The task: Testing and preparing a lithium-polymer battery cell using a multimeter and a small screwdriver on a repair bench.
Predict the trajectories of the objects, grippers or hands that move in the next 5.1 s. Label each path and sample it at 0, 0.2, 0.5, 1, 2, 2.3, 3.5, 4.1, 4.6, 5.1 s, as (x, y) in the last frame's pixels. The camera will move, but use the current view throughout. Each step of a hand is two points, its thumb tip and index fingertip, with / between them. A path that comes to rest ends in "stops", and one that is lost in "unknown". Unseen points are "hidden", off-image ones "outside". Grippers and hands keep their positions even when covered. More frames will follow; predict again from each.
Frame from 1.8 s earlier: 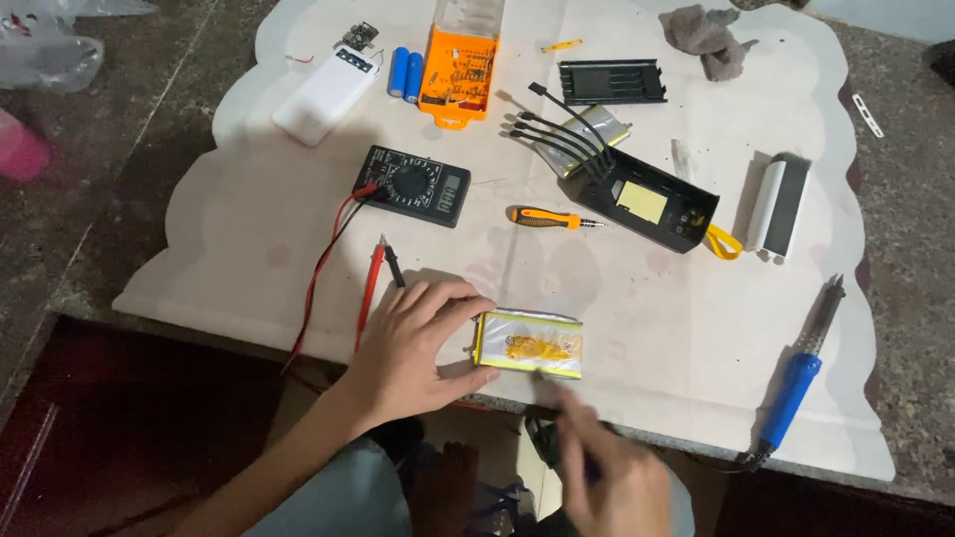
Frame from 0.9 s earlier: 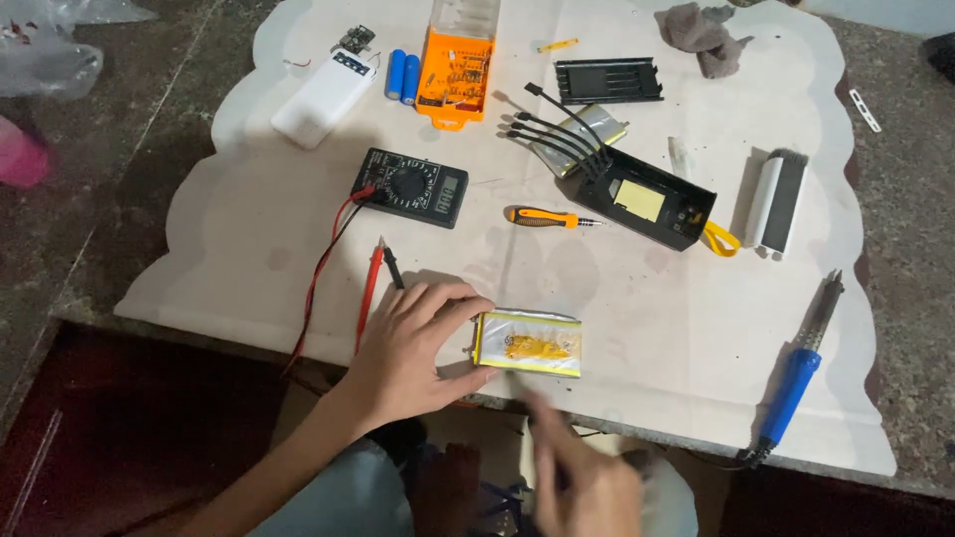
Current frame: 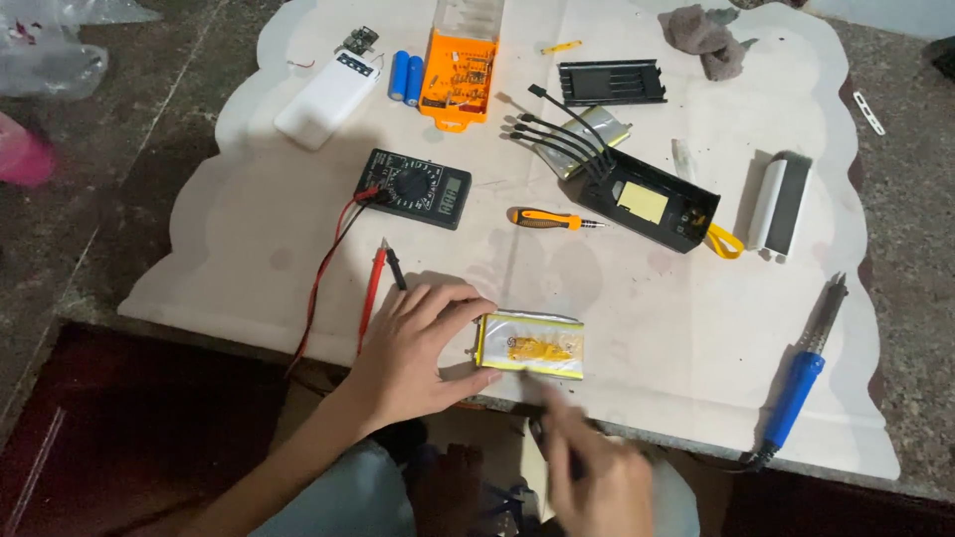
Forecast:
long screwdriver with blue handle: (552, 406) (523, 405) (549, 397) (542, 389) (543, 406) (542, 390) (544, 408) (550, 382) (573, 381) (554, 383)
right hand: (553, 426)/(541, 376) (541, 431)/(524, 382) (552, 420)/(539, 372) (547, 419)/(535, 370) (546, 422)/(531, 375) (537, 416)/(524, 373) (543, 428)/(536, 378) (553, 411)/(542, 373) (574, 417)/(564, 375) (557, 417)/(551, 376)

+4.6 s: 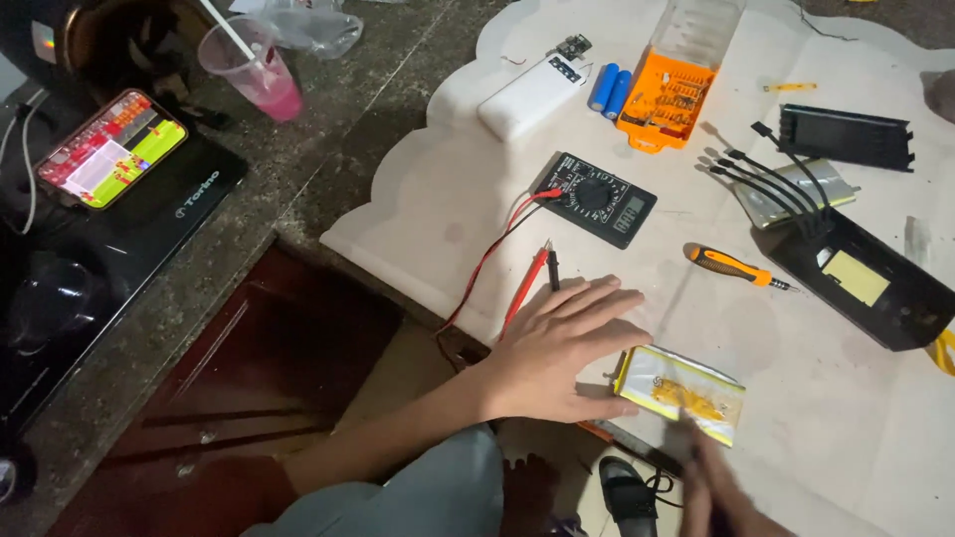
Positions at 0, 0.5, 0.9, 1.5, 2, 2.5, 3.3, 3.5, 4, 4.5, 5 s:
silver lithium-polymer cell with yellow edges and orange glue patch: (679, 394) (680, 392) (680, 394) (678, 394) (679, 392) (680, 391) (666, 387) (668, 385) (665, 386) stops
long screwdriver with blue handle: (697, 443) (694, 439) (699, 462) (704, 469) (692, 458) (699, 449) (802, 430) (800, 408) (802, 397) (739, 467) (678, 461)
left hand: (634, 410)/(647, 339) (634, 413)/(650, 336) (636, 412)/(656, 340) (636, 411)/(654, 341) (636, 410)/(653, 341) (639, 409)/(655, 342) (616, 404)/(639, 341) (621, 408)/(640, 340) (631, 361)/(631, 346) (618, 414)/(637, 330) (620, 406)/(635, 339)
right hand: (687, 481)/(686, 433) (688, 477)/(692, 432) (694, 483)/(692, 432) (689, 497)/(686, 442) (678, 493)/(678, 444) (689, 483)/(685, 434) (778, 473)/(804, 429) (779, 453)/(812, 397) (760, 424)/(773, 391) (750, 486)/(757, 431) (676, 484)/(672, 442)

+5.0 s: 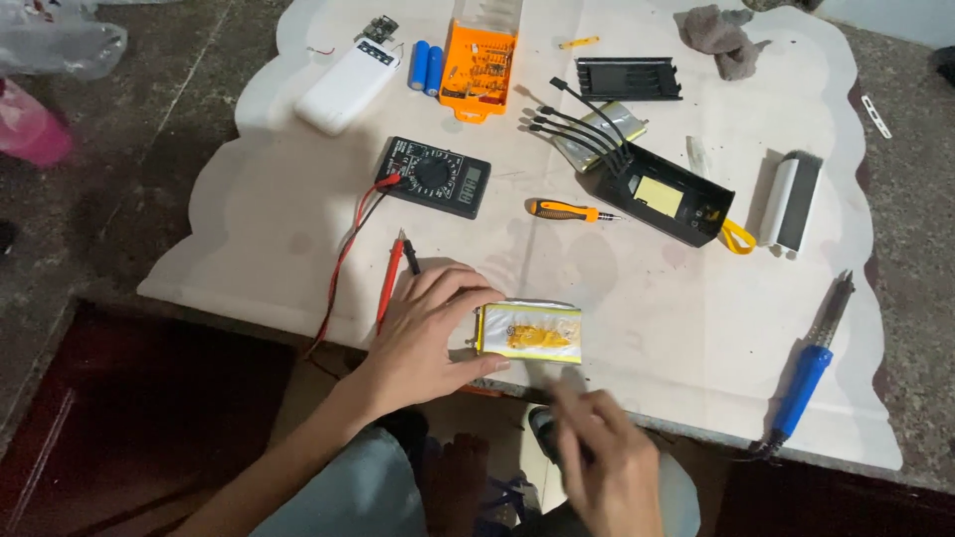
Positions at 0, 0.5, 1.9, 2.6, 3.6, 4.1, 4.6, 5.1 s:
long screwdriver with blue handle: (560, 394) (576, 387) (542, 393) (554, 382) (531, 378) (553, 383) (558, 376) (551, 368)
right hand: (563, 414)/(551, 379) (572, 407)/(569, 370) (553, 408)/(544, 368) (554, 403)/(544, 362) (545, 395)/(534, 347) (558, 405)/(544, 362) (558, 397)/(547, 356) (553, 398)/(541, 355)

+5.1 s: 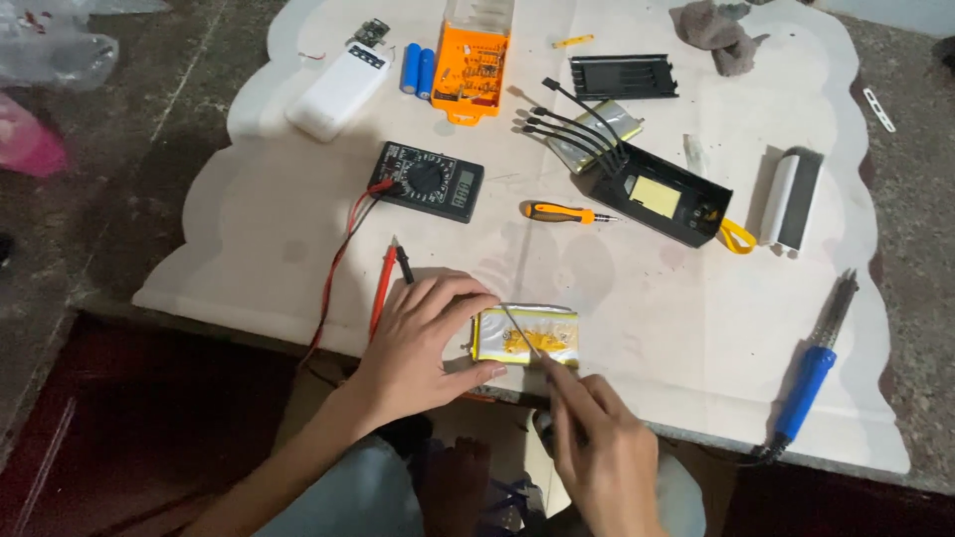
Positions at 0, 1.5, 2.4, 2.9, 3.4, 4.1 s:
long screwdriver with blue handle: (549, 374) (533, 403) (558, 393) (543, 398) (559, 388) (544, 404)
right hand: (551, 405)/(539, 361) (559, 428)/(546, 378) (551, 413)/(541, 372) (558, 412)/(541, 379) (578, 402)/(564, 372) (572, 421)/(552, 390)

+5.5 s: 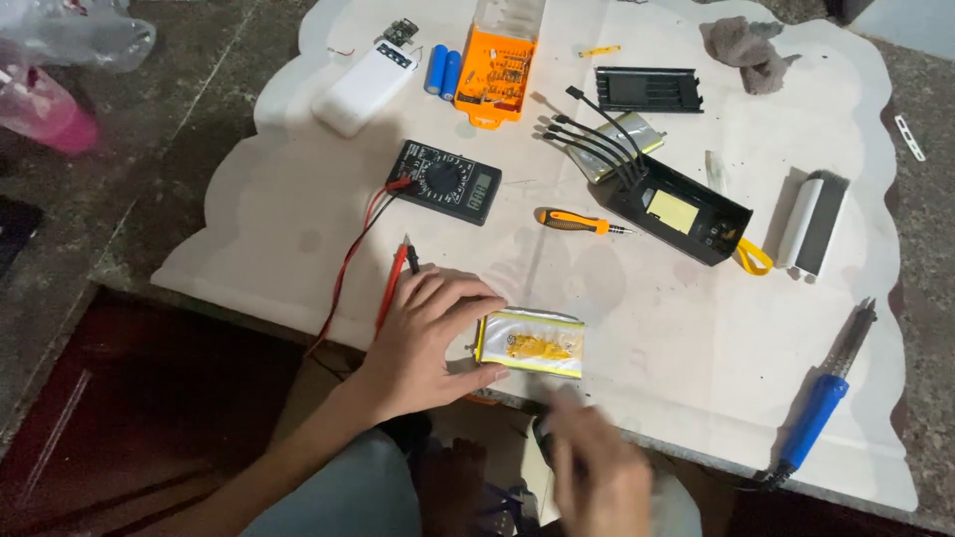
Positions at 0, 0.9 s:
long screwdriver with blue handle: (560, 406) (566, 383)

